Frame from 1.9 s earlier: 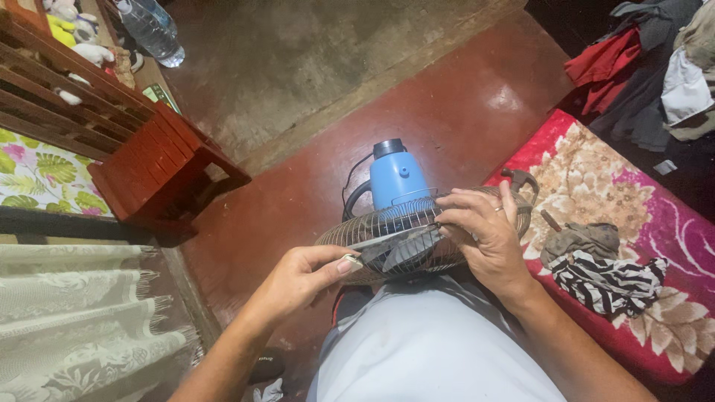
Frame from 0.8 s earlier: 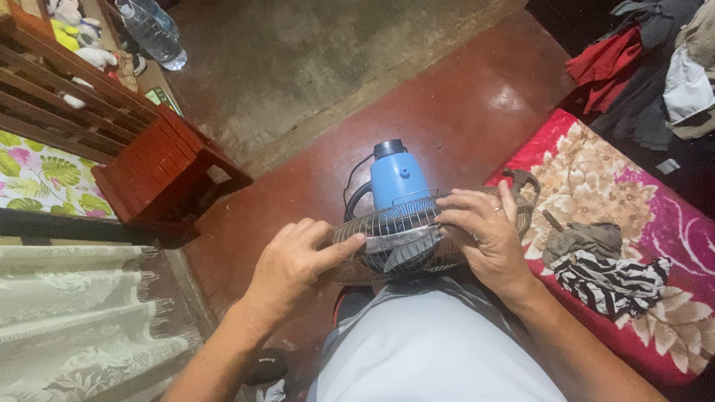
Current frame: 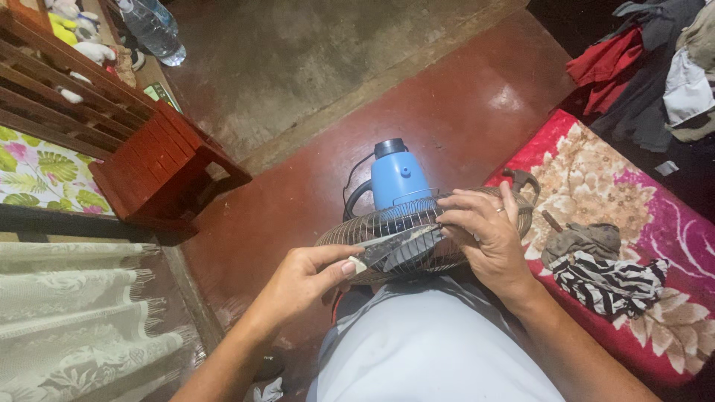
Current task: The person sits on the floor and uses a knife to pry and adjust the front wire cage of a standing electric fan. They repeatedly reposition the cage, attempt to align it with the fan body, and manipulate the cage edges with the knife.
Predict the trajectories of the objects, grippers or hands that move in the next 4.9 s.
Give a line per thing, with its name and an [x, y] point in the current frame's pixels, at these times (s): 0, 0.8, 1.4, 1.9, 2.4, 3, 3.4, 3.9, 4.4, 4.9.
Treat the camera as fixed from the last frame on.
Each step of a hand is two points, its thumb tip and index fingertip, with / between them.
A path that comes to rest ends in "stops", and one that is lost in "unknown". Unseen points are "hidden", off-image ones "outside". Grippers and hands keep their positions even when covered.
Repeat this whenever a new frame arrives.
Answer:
left hand: [352, 265]/[364, 254] [342, 266]/[373, 246] [348, 267]/[355, 248] [361, 273]/[370, 259] [359, 277]/[364, 256] [343, 273]/[363, 254] [357, 272]/[363, 250] [357, 274]/[361, 257] [344, 277]/[360, 254] [349, 274]/[359, 247]

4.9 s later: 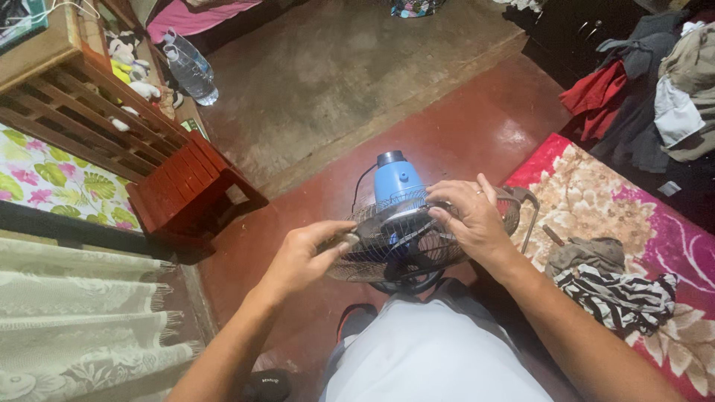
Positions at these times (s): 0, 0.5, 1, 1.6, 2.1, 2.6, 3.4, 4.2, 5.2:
left hand: [347, 247]/[357, 224] [350, 248]/[356, 233] [350, 249]/[357, 232] [350, 249]/[357, 232] [348, 241]/[356, 240] [350, 238]/[355, 232] [343, 240]/[352, 238] [347, 239]/[353, 247] [345, 239]/[354, 252]
right hand: [431, 214]/[430, 198] [446, 205]/[443, 196] [448, 209]/[439, 198] [449, 210]/[441, 199] [441, 211]/[436, 197] [444, 215]/[433, 198] [454, 211]/[442, 196] [449, 217]/[449, 206] [444, 216]/[436, 199]

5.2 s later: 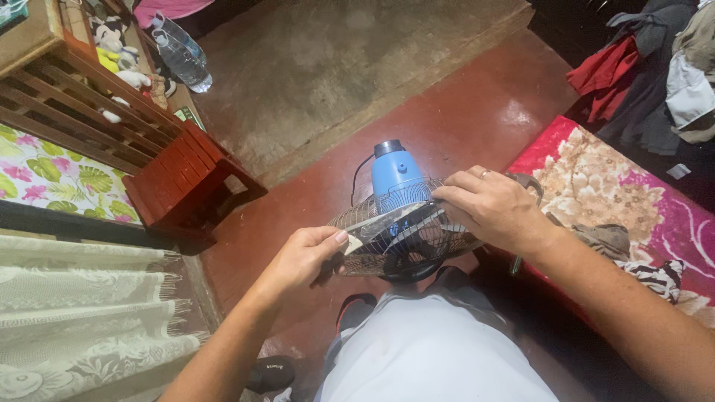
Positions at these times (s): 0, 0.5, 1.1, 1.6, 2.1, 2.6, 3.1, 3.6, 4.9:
left hand: [343, 234]/[353, 247] [347, 239]/[354, 247] [347, 247]/[353, 225] [351, 249]/[361, 243] [353, 249]/[364, 243] [354, 253]/[363, 233] [342, 252]/[358, 229] [358, 252]/[365, 236] [335, 247]/[352, 223]

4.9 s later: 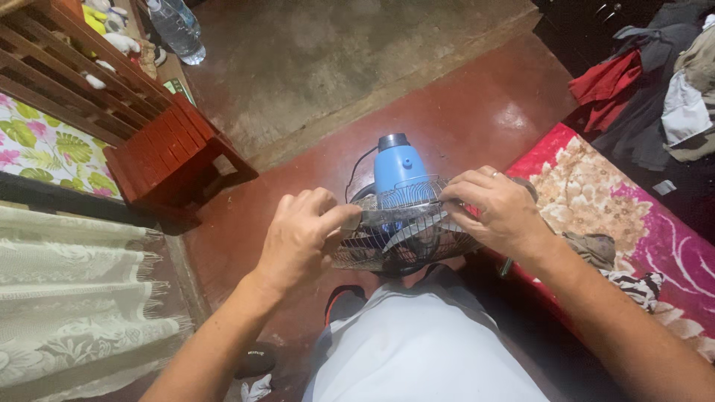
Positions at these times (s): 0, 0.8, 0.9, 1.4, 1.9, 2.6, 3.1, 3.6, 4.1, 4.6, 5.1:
left hand: [335, 239]/[354, 216] [351, 237]/[360, 231] [349, 238]/[360, 237] [351, 242]/[357, 222] [342, 234]/[351, 221] [350, 238]/[359, 233] [351, 250]/[361, 228] [343, 236]/[351, 219] [350, 237]/[355, 224] [352, 239]/[352, 227] [341, 232]/[356, 221]

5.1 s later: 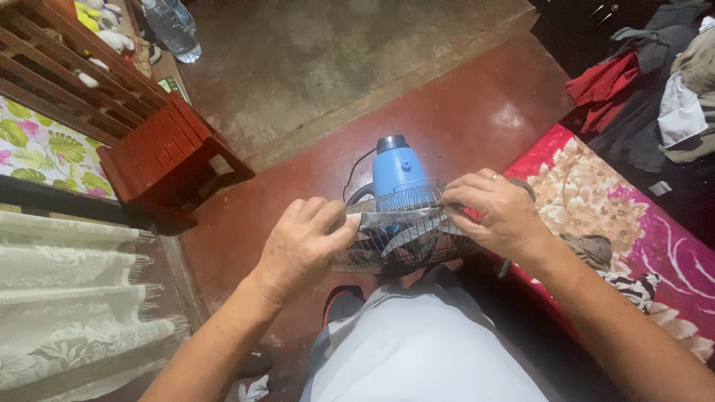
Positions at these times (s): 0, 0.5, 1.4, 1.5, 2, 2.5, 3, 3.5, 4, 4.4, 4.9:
knife with dark handle and white collar: [377, 219] [375, 226] [376, 225] [376, 226] [375, 222] [374, 219] [367, 228] [365, 250] [366, 266] [364, 255] [365, 250]
left hand: [340, 232]/[355, 220] [349, 240]/[352, 232] [350, 237]/[352, 230] [351, 238]/[353, 229] [348, 240]/[356, 225] [332, 239]/[347, 219] [338, 246]/[339, 226] [341, 281]/[342, 263] [353, 300]/[349, 279] [348, 289]/[343, 269] [346, 283]/[345, 264]
right hand: [448, 213]/[445, 199] [448, 212]/[445, 198] [447, 213]/[444, 200] [447, 213]/[444, 199] [448, 212]/[444, 199] [457, 210]/[451, 193] [454, 211]/[451, 200] [458, 238]/[457, 230] [461, 233]/[457, 223] [446, 227]/[444, 217] [444, 228]/[434, 220]

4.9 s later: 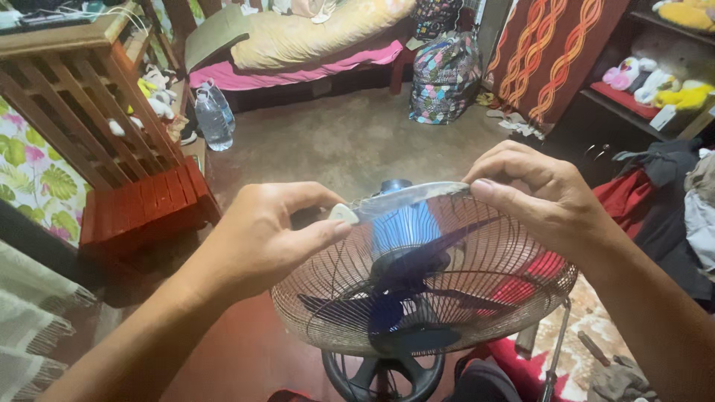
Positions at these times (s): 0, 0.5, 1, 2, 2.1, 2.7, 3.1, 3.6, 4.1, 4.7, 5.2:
knife with dark handle and white collar: [374, 207] [377, 208] [385, 205] [545, 347] [553, 339] [559, 341] [559, 341] [559, 341] hidden hidden hidden
slim metal tool with red handle: [593, 348] [593, 348] [593, 348] [575, 342] [574, 341] [589, 340] [584, 264] [374, 153] [416, 152] [435, 173] [430, 172]
left hand: [344, 227]/[346, 215] [347, 233]/[351, 212] [347, 222]/[360, 207] [533, 365]/[526, 344] [542, 358]/[534, 333] outside [537, 357]/[580, 313] [342, 179]/[352, 169] [381, 161]/[386, 159] [404, 182]/[409, 177] [402, 180]/[406, 175]
right hand: [482, 190]/[468, 186] [482, 194]/[469, 188] [488, 194]/[477, 189] [578, 355]/[587, 342] [578, 355]/[586, 345] [592, 353]/[597, 353] [628, 288]/[625, 268] [483, 182]/[474, 170] [490, 188]/[476, 169] [472, 183]/[474, 170] [466, 182]/[470, 171]

